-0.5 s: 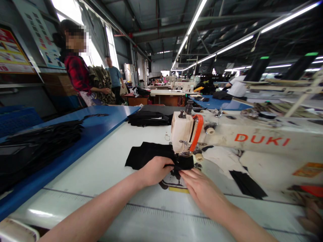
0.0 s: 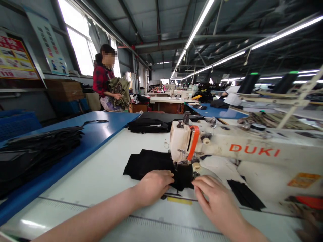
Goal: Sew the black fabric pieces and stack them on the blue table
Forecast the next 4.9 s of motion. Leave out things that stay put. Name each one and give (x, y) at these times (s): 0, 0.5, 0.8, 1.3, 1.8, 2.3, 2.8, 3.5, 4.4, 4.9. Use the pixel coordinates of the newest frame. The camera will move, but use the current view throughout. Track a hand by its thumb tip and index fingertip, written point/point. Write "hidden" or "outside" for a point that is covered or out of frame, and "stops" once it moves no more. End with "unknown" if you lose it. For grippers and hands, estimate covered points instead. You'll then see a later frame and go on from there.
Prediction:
right hand: (198, 186)/(192, 187) (185, 189)/(178, 185) (186, 186)/(178, 184) (186, 186)/(178, 183) (186, 187)/(179, 182) (186, 186)/(179, 181) (187, 186)/(177, 178) (188, 187)/(177, 180) (188, 188)/(177, 181) (187, 188)/(178, 183)

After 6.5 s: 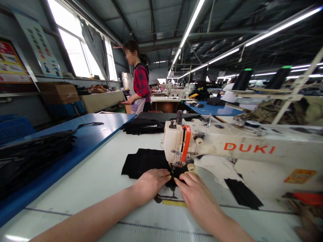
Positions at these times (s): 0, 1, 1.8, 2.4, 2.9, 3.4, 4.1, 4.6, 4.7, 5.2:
black fabric piece: (152, 162) (153, 159) (153, 158) (102, 185) (88, 240) outside (141, 204) (138, 200) (138, 201) (139, 203)
left hand: (167, 182)/(173, 179) (167, 177)/(172, 175) (167, 177)/(173, 174) (109, 204)/(111, 206) (45, 233)/(74, 217) (111, 188)/(113, 192) (161, 184)/(166, 179) (157, 178)/(160, 175) stops
right hand: (183, 187)/(173, 181) (182, 184)/(174, 176) (183, 184)/(174, 177) (180, 198)/(173, 188) (144, 204)/(147, 205) unknown

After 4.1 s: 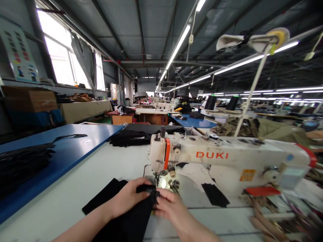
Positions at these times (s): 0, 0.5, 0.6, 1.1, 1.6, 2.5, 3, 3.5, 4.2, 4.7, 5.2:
black fabric piece: (127, 216) (124, 213) (123, 214) (124, 216) (119, 221) (123, 222) (124, 220) (125, 219) (121, 209) stops
left hand: (147, 193)/(152, 188) (144, 189)/(146, 185) (143, 189)/(146, 186) (143, 190)/(146, 186) (143, 190)/(145, 184) (144, 192)/(149, 185) (145, 191)/(152, 186) (145, 190)/(152, 185) (145, 190)/(154, 193) stops
right hand: (156, 194)/(153, 191) (194, 173)/(197, 176) (194, 174)/(198, 176) (200, 170)/(200, 175) (167, 199)/(164, 204) (160, 205)/(157, 212) (163, 206)/(155, 209) stops

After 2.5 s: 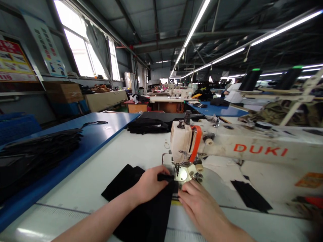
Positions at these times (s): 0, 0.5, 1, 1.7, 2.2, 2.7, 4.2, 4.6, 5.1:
black fabric piece: (145, 207) (145, 205) (146, 204) (143, 195) (143, 194) (144, 195) (142, 209) (144, 209) (139, 201)
left hand: (164, 181)/(169, 176) (165, 181)/(172, 176) (165, 179)/(172, 175) (165, 180)/(175, 184) (166, 179)/(176, 183) (168, 180)/(176, 184) (171, 194)/(176, 186) stops
right hand: (182, 197)/(179, 203) (186, 199)/(177, 200) (185, 198)/(177, 198) (184, 199)/(178, 199) (184, 199)/(177, 197) (184, 198)/(177, 198) (185, 202)/(180, 207) (185, 202)/(181, 208) (183, 196)/(182, 196)

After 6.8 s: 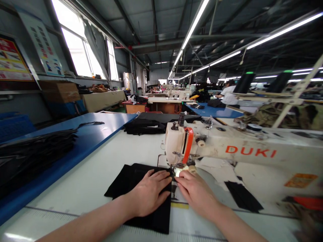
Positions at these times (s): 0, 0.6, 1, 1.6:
black fabric piece: (142, 197) (142, 197) (143, 196) (144, 184)
left hand: (168, 193)/(175, 181) (168, 193)/(174, 180) (169, 192)/(175, 180) (168, 182)/(173, 172)

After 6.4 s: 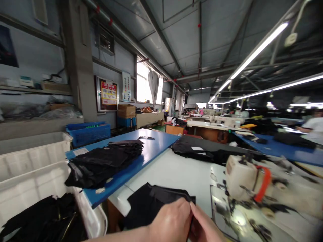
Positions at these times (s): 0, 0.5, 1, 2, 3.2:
black fabric piece: (154, 205) outside outside (187, 202) (187, 205)
left hand: (186, 209)/(189, 216) (211, 229)/(213, 214) (211, 232)/(213, 228) (195, 225)/(215, 231) (195, 227)/(216, 233)
right hand: (195, 206)/(187, 205) (235, 236)/outside (237, 236)/(229, 229) unknown

